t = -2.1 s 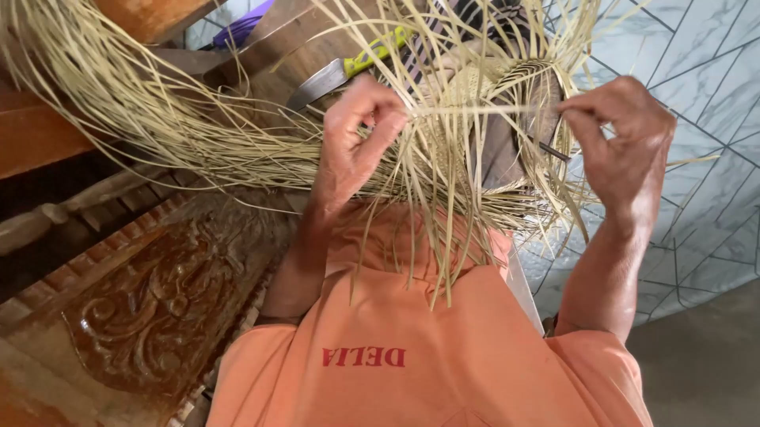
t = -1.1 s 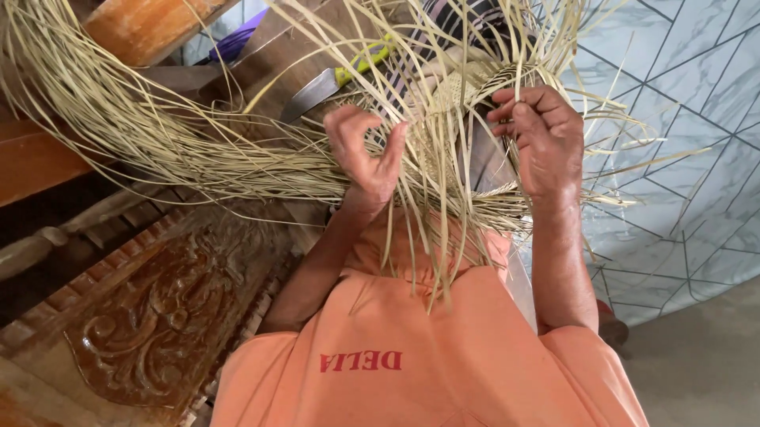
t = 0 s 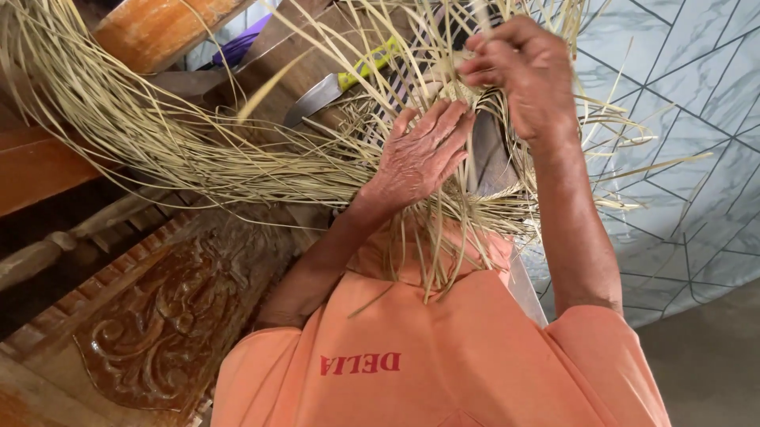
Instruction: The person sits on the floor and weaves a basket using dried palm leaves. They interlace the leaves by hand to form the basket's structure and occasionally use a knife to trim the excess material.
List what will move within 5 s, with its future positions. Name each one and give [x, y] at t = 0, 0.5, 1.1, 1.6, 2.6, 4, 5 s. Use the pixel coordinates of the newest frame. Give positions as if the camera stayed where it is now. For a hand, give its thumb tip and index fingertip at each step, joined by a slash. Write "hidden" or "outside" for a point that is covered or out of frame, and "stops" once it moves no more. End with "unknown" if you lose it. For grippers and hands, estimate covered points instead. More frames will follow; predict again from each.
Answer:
partly woven palm-leaf basket: [489, 130] [487, 131] [471, 133] [466, 137] [461, 134] [479, 131] [469, 130]
single dried palm strip: [482, 30] [427, 123] [387, 134] [369, 135] [398, 132] [554, 90] [464, 111]
left hand: [465, 150]/[470, 116] [467, 159]/[472, 137] [368, 132]/[390, 116] [329, 135]/[346, 151] [368, 132]/[367, 119] [399, 134]/[397, 146] [396, 134]/[395, 143]
right hand: [487, 46]/[486, 50] [492, 108]/[489, 109] [435, 118]/[442, 129] [434, 128]/[439, 128] [431, 127]/[436, 130] [664, 81]/[672, 79] [468, 131]/[470, 121]

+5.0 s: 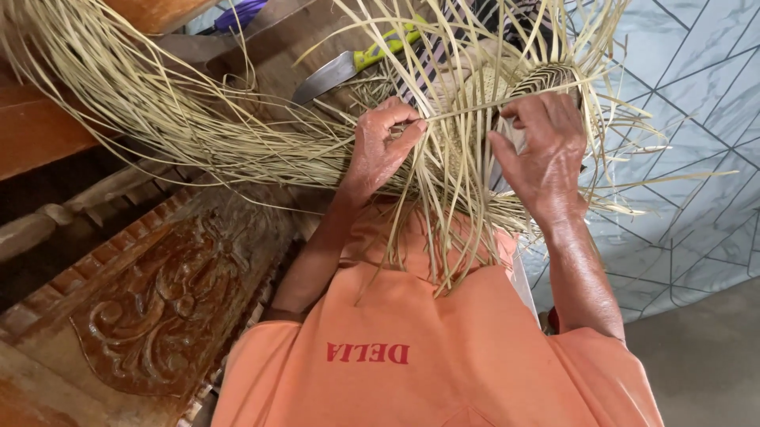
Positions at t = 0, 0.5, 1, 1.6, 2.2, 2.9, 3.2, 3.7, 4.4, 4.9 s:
partly woven palm-leaf basket: [505, 125] [502, 125] [496, 133] [501, 134] [507, 135] [509, 133] [510, 134] [510, 132] [521, 131] [523, 135]
left hand: [424, 122]/[420, 131] [420, 122]/[419, 133] [424, 126]/[422, 132] [426, 131]/[418, 103] [433, 124]/[436, 112] [438, 128]/[439, 118] [423, 126]/[426, 132] [411, 125]/[416, 124] [426, 120]/[429, 118] [444, 118]/[446, 112]
right hand: [499, 124]/[504, 115] [493, 142]/[492, 99] [457, 67]/[462, 67] [397, 107]/[401, 110] [438, 132]/[418, 123] [423, 108]/[428, 112] [448, 120]/[422, 122] [428, 95]/[432, 111] [452, 122]/[449, 129] [432, 98]/[435, 83]

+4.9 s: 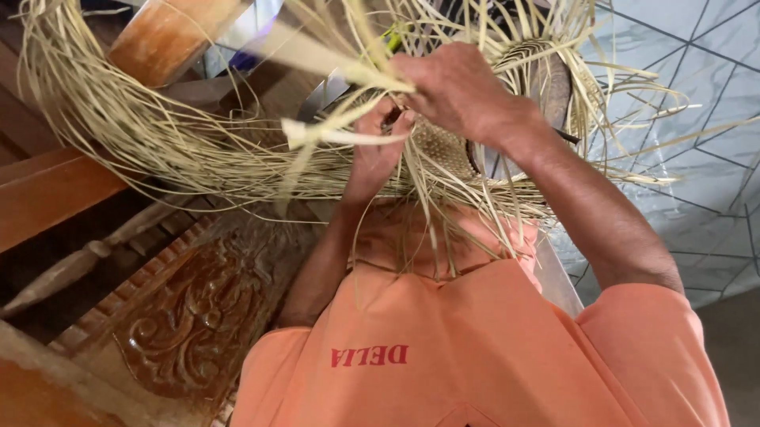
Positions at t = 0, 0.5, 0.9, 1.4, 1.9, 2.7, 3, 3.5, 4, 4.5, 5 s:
left hand: [412, 113]/[417, 107] [402, 109]/[415, 109] [420, 115]/[421, 110] [418, 108]/[419, 117] [423, 102]/[429, 105] [418, 109]/[426, 106] [426, 104]/[430, 106] [429, 104]/[428, 99] [436, 98]/[436, 95] [424, 86]/[429, 82] [442, 90]/[430, 70]
right hand: [401, 96]/[400, 81] [432, 116]/[424, 122] [418, 86]/[414, 101] [412, 93]/[418, 93] [438, 115]/[436, 119] [423, 101]/[423, 104] [442, 109]/[438, 108] [433, 100]/[447, 91] [445, 72]/[447, 83] [444, 91]/[449, 106] [449, 76]/[460, 76]

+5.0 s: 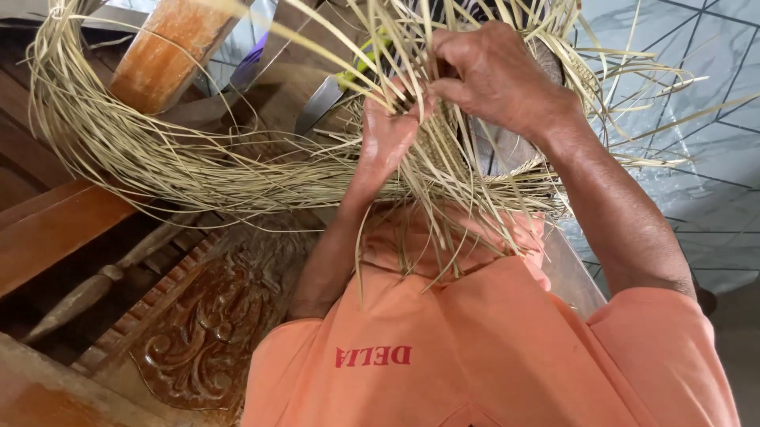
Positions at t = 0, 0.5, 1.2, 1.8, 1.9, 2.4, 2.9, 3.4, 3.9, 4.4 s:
partly woven palm-leaf basket: [490, 111] [491, 112] [496, 112] [497, 110] [495, 111] [494, 112] [496, 114] [495, 114] [498, 114] [507, 113]
left hand: [426, 99]/[415, 78] [430, 101]/[428, 90] [434, 94]/[434, 81] [435, 95]/[436, 84] [429, 87]/[430, 71] [419, 84]/[418, 75] [448, 87]/[445, 90] [454, 97]/[454, 71] [452, 93]/[457, 74] [468, 88]/[466, 64]
right hand: [429, 86]/[439, 85] [447, 90]/[432, 93] [473, 140]/[495, 136] [469, 114]/[471, 78] [466, 105]/[459, 81] [445, 88]/[460, 80] [440, 100]/[452, 96] [458, 84]/[457, 91] [444, 77]/[437, 65] [465, 80]/[462, 64]

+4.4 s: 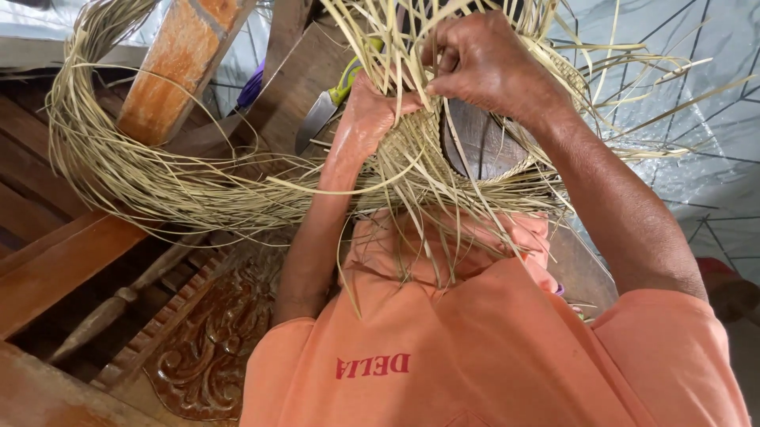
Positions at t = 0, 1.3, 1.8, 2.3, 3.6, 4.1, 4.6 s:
left hand: [436, 97]/[433, 74] [383, 74]/[434, 92] [402, 73]/[391, 100] [406, 112]/[404, 94] [437, 100]/[419, 98] [405, 98]/[397, 100] [434, 155]/[346, 141]
right hand: [432, 90]/[427, 75] [450, 87]/[456, 88] [434, 138]/[462, 139] [516, 118]/[515, 131] [625, 177]/[612, 178] [429, 195]/[431, 206] [469, 203]/[462, 197]

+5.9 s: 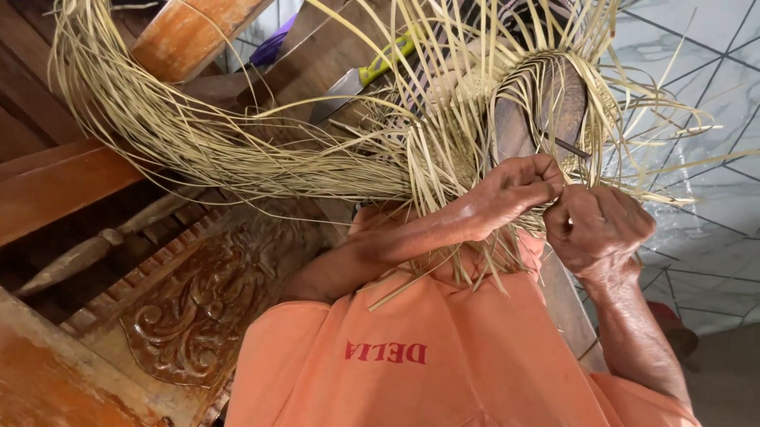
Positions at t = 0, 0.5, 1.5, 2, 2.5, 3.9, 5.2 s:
knife with yellow-green handle: [362, 75] [362, 75] [362, 75] [383, 61] [308, 78] [548, 208] [528, 278]
partly woven palm-leaf basket: [517, 125] [511, 126] [492, 113] [489, 109] [513, 117] [533, 130] [535, 125]
left hand: [554, 190]/[551, 195] [531, 189]/[542, 190] [476, 169]/[480, 175] [455, 155]/[455, 158] [507, 198]/[502, 197] [534, 208]/[537, 212] [519, 205]/[540, 170]
right hand: [582, 200]/[573, 218] [548, 191]/[550, 205] [358, 98]/[364, 113] [357, 65]/[362, 69] [296, 63]/[315, 67] [555, 220]/[534, 213] [531, 295]/[506, 258]

